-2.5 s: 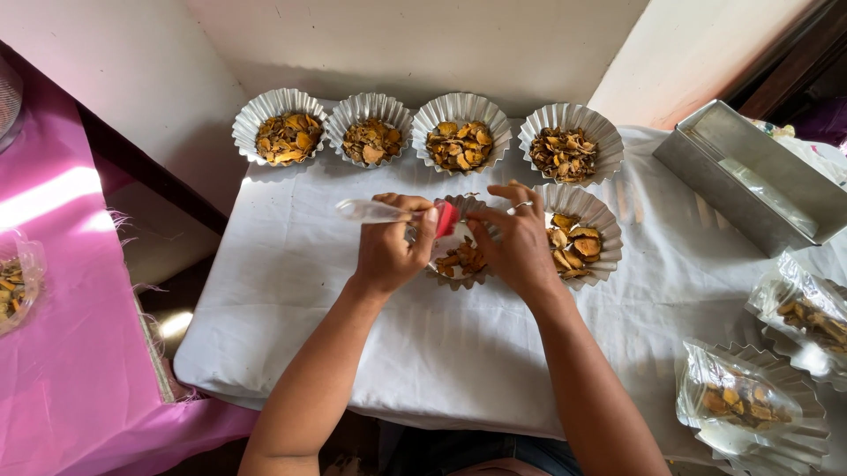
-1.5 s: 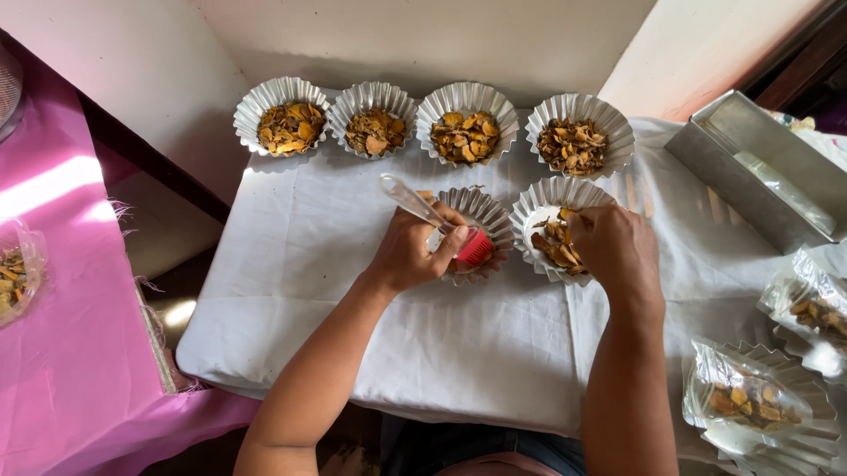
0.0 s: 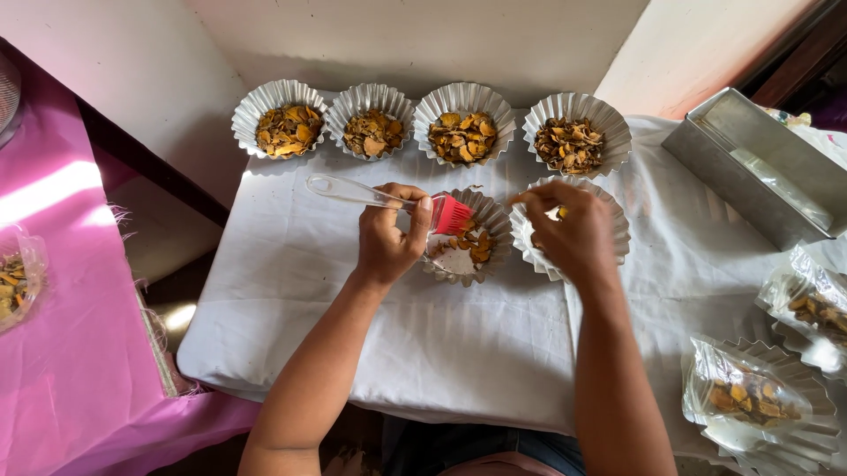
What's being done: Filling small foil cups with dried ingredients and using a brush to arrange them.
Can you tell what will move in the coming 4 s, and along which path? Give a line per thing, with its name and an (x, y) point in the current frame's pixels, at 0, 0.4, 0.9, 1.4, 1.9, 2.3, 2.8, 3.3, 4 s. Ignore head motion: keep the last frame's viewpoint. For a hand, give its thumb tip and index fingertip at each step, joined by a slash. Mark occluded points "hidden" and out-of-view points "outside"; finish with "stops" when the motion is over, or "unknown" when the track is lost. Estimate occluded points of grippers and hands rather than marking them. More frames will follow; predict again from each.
red silicone brush with clear handle: (400, 204) (393, 199) (386, 196) (362, 192) (378, 189) (412, 201) (432, 212) (383, 198) (390, 206)
left hand: (427, 198)/(423, 204) (422, 194)/(422, 199) (416, 190)/(416, 196) (390, 181)/(395, 186) (404, 182)/(406, 188) (434, 197)/(431, 204) (455, 218)/(450, 218) (408, 190)/(409, 191) (422, 197)/(421, 199)
right hand: (520, 196)/(522, 198) (500, 223)/(502, 213) (482, 253)/(474, 256) (475, 220)/(474, 205) (506, 203)/(509, 188) (530, 213)/(531, 200) (481, 248)/(478, 232) (487, 207)/(484, 209) (575, 211)/(576, 215)

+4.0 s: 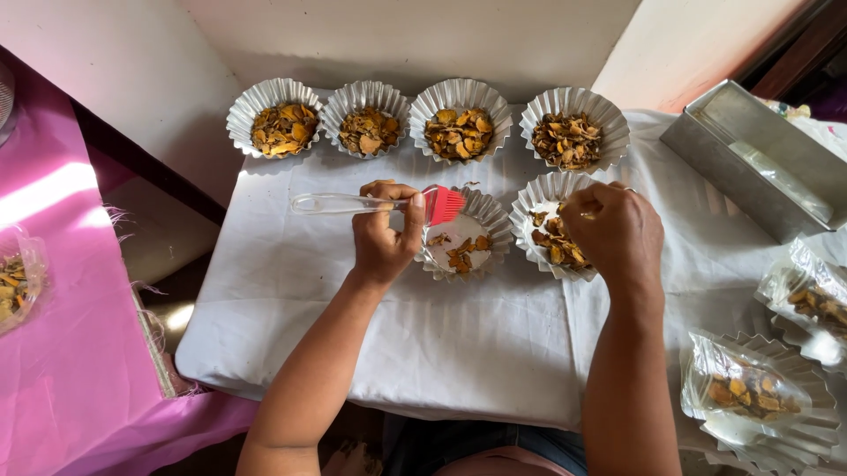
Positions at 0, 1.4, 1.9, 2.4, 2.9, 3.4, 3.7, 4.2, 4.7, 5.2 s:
red silicone brush with clear handle: (386, 204) (397, 207) (441, 220) (424, 208) (367, 186) (376, 190) (364, 189) stops
left hand: (419, 195)/(418, 197) (420, 197)/(417, 201) (467, 228)/(460, 227) (450, 220)/(445, 218) (399, 182)/(398, 191) (405, 185)/(404, 196) (390, 182)/(395, 192) (400, 184)/(403, 193) stops
right hand: (573, 207)/(575, 211) (486, 202)/(479, 188) (570, 207)/(564, 208) (489, 217)/(481, 209) (446, 257)/(460, 229) (465, 245)/(458, 247) (468, 223)/(462, 209) (557, 212)/(553, 201) (489, 228)/(485, 216) (459, 249)/(458, 241)

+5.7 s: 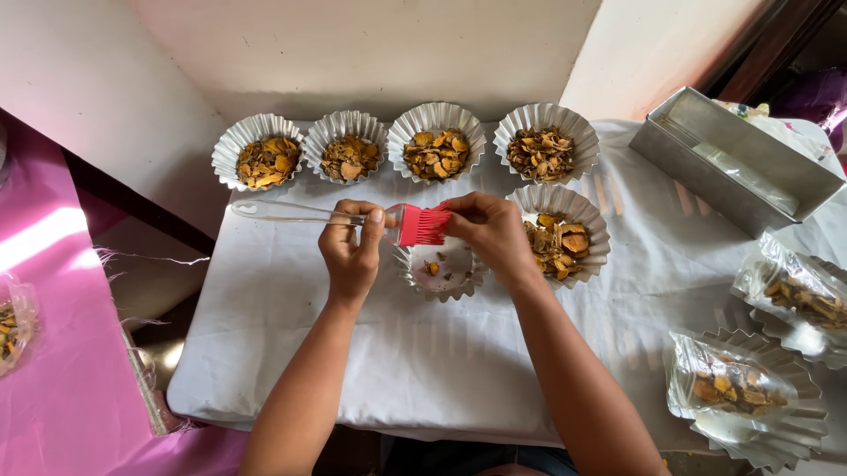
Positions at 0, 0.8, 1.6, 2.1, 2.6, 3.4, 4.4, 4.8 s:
red silicone brush with clear handle: (355, 219) (364, 214) (380, 227) (383, 228) (396, 230) (368, 222) (349, 225) (362, 220)
left hand: (379, 211)/(384, 219) (387, 208)/(390, 214) (400, 224)/(395, 232) (408, 227)/(403, 233) (418, 237)/(412, 241) (390, 216)/(387, 224) (374, 217)/(379, 228) (385, 213)/(388, 222)
right hand: (442, 219)/(443, 210) (543, 214)/(544, 210) (456, 249)/(449, 237) (462, 250)/(459, 245) (452, 260)/(451, 261) (438, 281)/(435, 275) (441, 244)/(438, 234) (533, 245)/(530, 243)

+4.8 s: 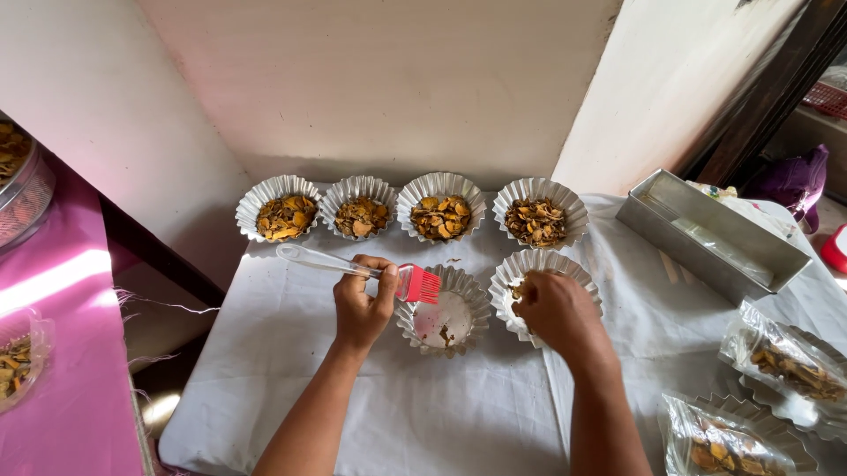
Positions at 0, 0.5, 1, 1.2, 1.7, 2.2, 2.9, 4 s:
red silicone brush with clear handle: (371, 272) (386, 273) (394, 272) (392, 274) (397, 277) (398, 277) (399, 277) (353, 263)
left hand: (392, 267)/(395, 275) (408, 273)/(407, 279) (413, 272)/(411, 275) (410, 275)/(410, 276) (417, 277)/(416, 281) (416, 276)/(414, 280) (417, 276)/(416, 281) (377, 255)/(382, 259)
right hand: (529, 303)/(526, 302) (452, 299)/(457, 295) (412, 342)/(433, 354) (425, 377)/(424, 362) (420, 380)/(428, 364) (425, 371)/(422, 361) (431, 370)/(427, 364) (522, 286)/(528, 282)

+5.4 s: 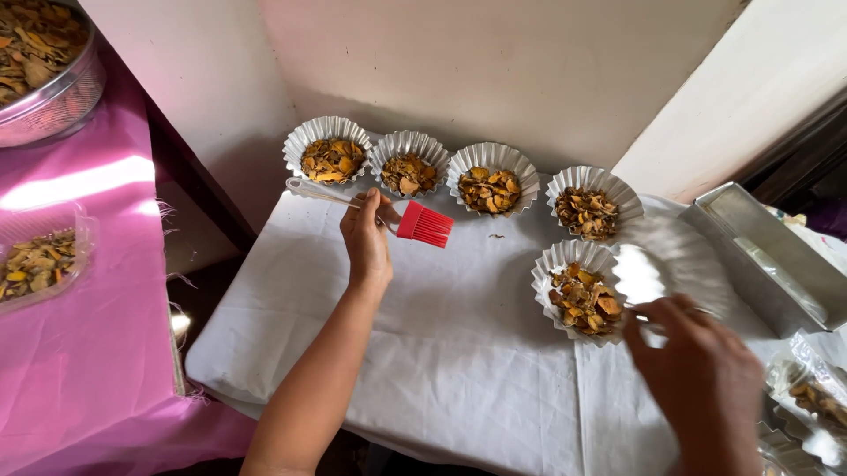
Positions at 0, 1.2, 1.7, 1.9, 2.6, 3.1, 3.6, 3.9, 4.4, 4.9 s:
red silicone brush with clear handle: (373, 209) (390, 215) (395, 217) (392, 217) (397, 217) (397, 216) (400, 220) (399, 221) (396, 220) (377, 211)
fluted metal cup: (668, 271) (701, 329) (701, 329) (701, 329) (701, 329) (701, 329) (701, 329) (741, 345) (759, 343) (759, 343)
fluted metal cup of dried slices: (582, 291) (582, 291) (582, 291) (582, 291) (582, 291) (582, 291) (582, 291) (582, 291) (582, 291) (548, 291)
clear bag of dried slices: hidden hidden hidden hidden (750, 457) (777, 467) (773, 456) stops
left hand: (374, 193)/(386, 206) (391, 196)/(402, 210) (401, 197)/(411, 213) (400, 197)/(409, 214) (402, 200)/(412, 217) (404, 201)/(413, 218) (404, 204)/(414, 222) (408, 205)/(416, 222) (397, 202)/(407, 212) (388, 193)/(393, 185)

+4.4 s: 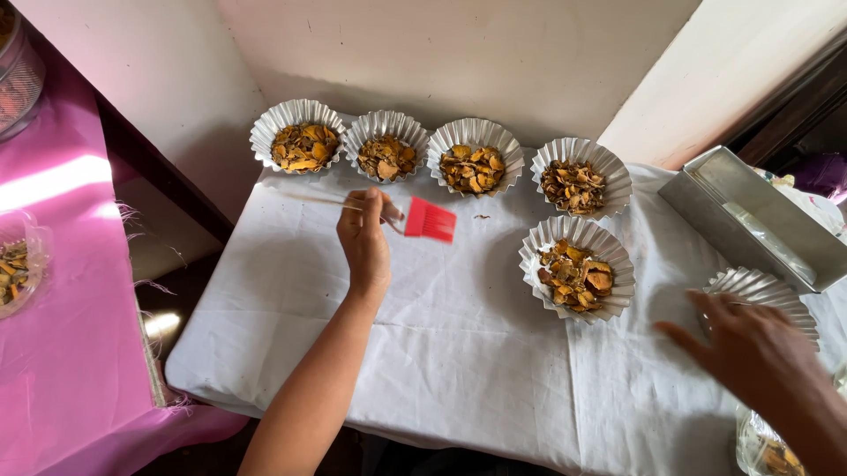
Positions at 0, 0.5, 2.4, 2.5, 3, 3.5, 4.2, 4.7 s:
red silicone brush with clear handle: (373, 210) (353, 204) (336, 270) (329, 277) stops
fluted metal cup of dried slices: (577, 267) (536, 274) (461, 253) (461, 253) (461, 253) (461, 253) (463, 258) (483, 265)
empty clear plastic bag: hidden hidden hidden hidden (496, 195) (534, 234) (543, 230) (546, 234)
left hand: (372, 191)/(384, 202) (361, 183)/(366, 174) (374, 261)/(369, 231) (412, 241)/(409, 210) (468, 212)/(475, 216) (524, 266)/(511, 205) (432, 239)/(434, 227) (466, 242)/(472, 232)
right hand: (660, 333)/(681, 296) (577, 331)/(541, 321) (741, 111)/(712, 118) (734, 127)/(702, 134) (491, 235)/(529, 154) (500, 263)/(568, 193) (533, 254)/(556, 196) (544, 258)/(556, 199)

